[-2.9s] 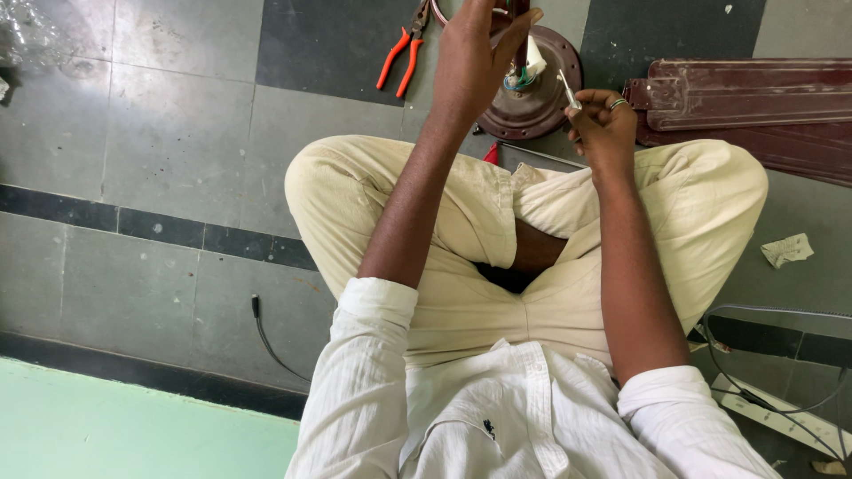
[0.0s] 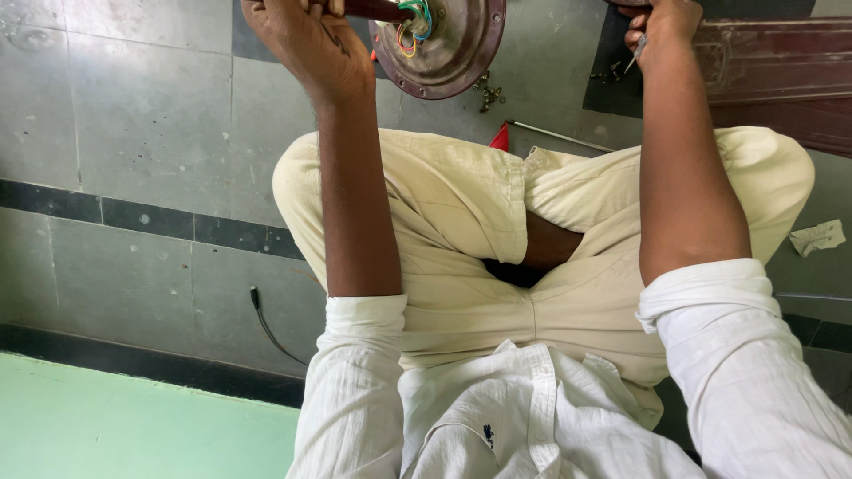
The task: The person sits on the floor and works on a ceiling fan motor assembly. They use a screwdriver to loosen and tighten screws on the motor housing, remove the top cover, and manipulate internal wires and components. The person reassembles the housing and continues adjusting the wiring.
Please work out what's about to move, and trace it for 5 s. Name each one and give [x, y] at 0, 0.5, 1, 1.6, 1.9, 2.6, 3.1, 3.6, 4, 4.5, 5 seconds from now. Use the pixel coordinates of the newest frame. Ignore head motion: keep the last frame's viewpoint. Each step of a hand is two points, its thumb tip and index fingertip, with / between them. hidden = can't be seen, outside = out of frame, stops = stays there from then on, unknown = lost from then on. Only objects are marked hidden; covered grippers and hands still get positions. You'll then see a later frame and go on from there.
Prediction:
maroon fan motor with downrod and wires: hidden hidden [516, 66] [588, 78] [584, 73] [609, 79] [614, 74] [618, 83] [593, 76] [571, 73] [568, 70]
small clear tester screwdriver: [636, 53] hidden hidden [665, 89] [661, 71] [642, 95] [615, 107] [604, 114] [620, 114] [614, 98] [613, 97]
round maroon motor cover: [628, 3] outside stops
right hand: outside [594, 71]/[617, 61] [620, 86]/[643, 55] [716, 29]/[720, 17] [715, 32]/[714, 20] [628, 94]/[639, 82] [608, 107]/[615, 101] [594, 117]/[597, 113] [612, 116]/[614, 105] [605, 100]/[615, 90] [603, 96]/[615, 85]

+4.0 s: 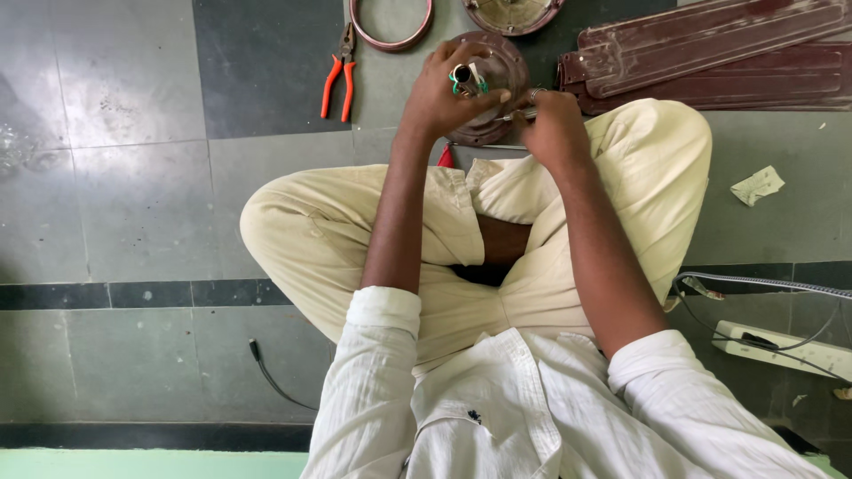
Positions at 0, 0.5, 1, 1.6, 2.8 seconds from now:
small clear tester screwdriver: [522, 114] [512, 103] [511, 102] [498, 100] [513, 102]
left hand: [502, 98]/[483, 54] [472, 113]/[474, 67] [471, 113]/[468, 69] stops
right hand: [515, 118]/[515, 108] [506, 106]/[512, 96] [502, 103]/[509, 92] [496, 105]/[510, 105] [506, 105]/[516, 104]

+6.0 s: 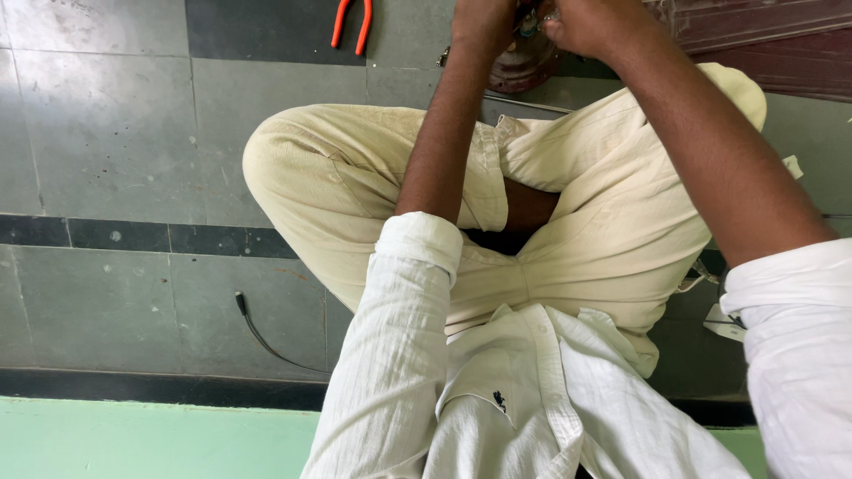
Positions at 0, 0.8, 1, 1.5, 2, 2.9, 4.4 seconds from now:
small clear tester screwdriver: [547, 19] [547, 2] outside outside outside outside [557, 2]
left hand: [510, 43]/[511, 4] [515, 39]/outside [511, 42]/outside [514, 39]/outside [515, 41]/outside [518, 41]/[507, 8] [518, 42]/[506, 9]
right hand: [549, 27]/[562, 6] [539, 6]/outside [540, 6]/outside [545, 2]/outside outside outside [546, 1]/outside

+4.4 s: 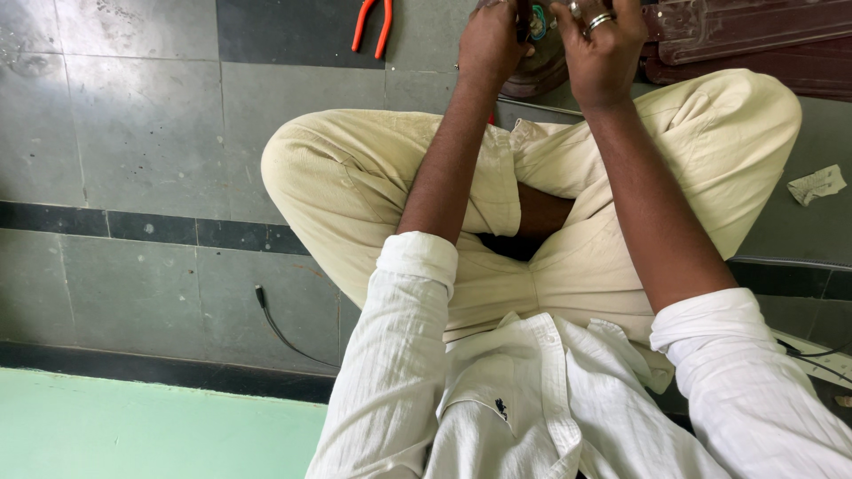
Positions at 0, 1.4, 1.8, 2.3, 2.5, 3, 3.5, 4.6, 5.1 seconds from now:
small clear tester screwdriver: [568, 12] [562, 8] [551, 19] [547, 18] [549, 15] [563, 6] [548, 18] [556, 23] [555, 21]
left hand: [530, 48]/[518, 15] [527, 48]/[512, 6] [527, 49]/[512, 8] [524, 48]/[510, 3] [527, 50]/[510, 4] [526, 50]/[510, 7] [521, 57]/[507, 6] stops
right hand: [557, 10]/outside [553, 14]/outside [540, 21]/outside [541, 28]/outside [542, 16]/outside [552, 9]/outside [540, 25]/outside [554, 22]/[561, 2] [553, 23]/outside

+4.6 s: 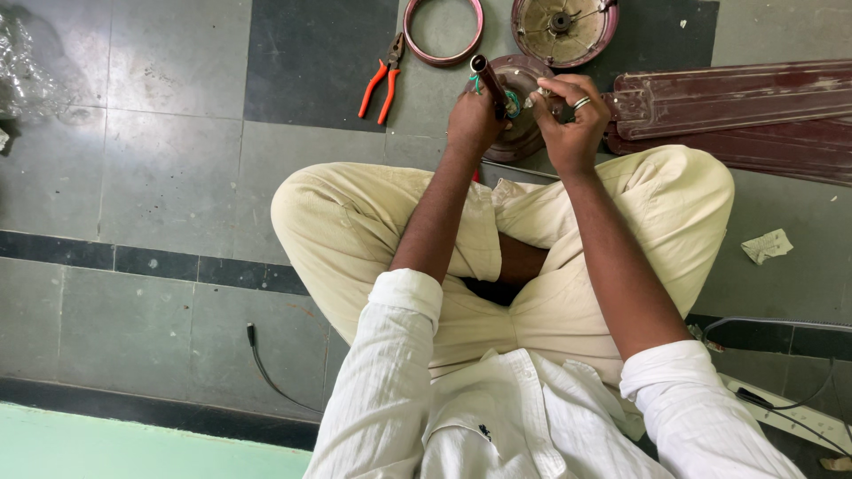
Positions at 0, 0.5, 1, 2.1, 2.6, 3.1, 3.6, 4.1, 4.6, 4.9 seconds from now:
small clear tester screwdriver: [537, 97] [536, 95] [540, 95] [535, 91] [538, 93] [572, 96] [595, 131] [590, 140] stops
right hand: [534, 96]/[540, 81] [534, 97]/[537, 78] [536, 94]/[543, 75] [535, 97]/[540, 68] [535, 98]/[542, 71] [577, 63]/[566, 50] [524, 119]/[524, 109] stops

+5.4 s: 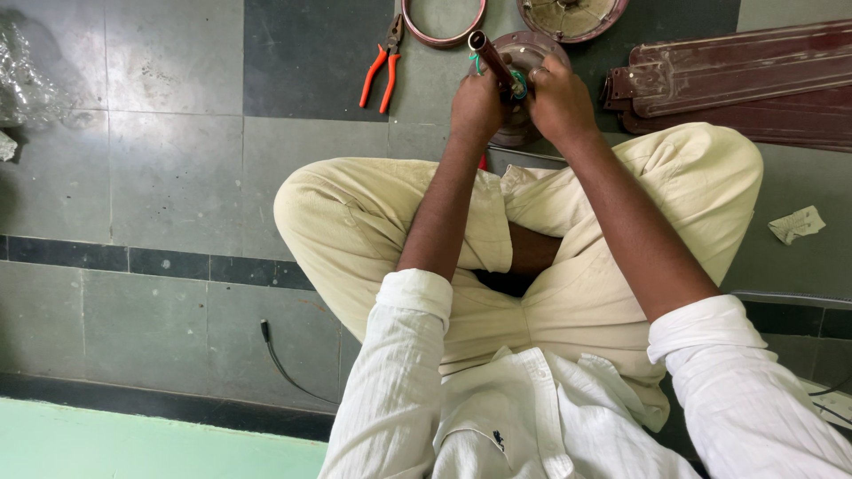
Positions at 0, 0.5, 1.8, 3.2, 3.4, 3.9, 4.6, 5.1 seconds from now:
small clear tester screwdriver: hidden hidden hidden [612, 76] [613, 76] [621, 77] [586, 93] [597, 102]
left hand: [507, 100]/[507, 57] [506, 100]/[507, 58] [501, 97]/[506, 56] [533, 80]/[517, 47] [532, 84]/[518, 50] [498, 123]/[497, 104] [438, 82]/[438, 69] [416, 76]/[417, 76]
right hand: [530, 93]/[533, 84] [527, 98]/[533, 83] [527, 100]/[532, 80] [579, 46]/[581, 36] [579, 48]/[581, 35] [578, 48]/[581, 45] [548, 63]/[543, 72] [562, 64]/[560, 70]

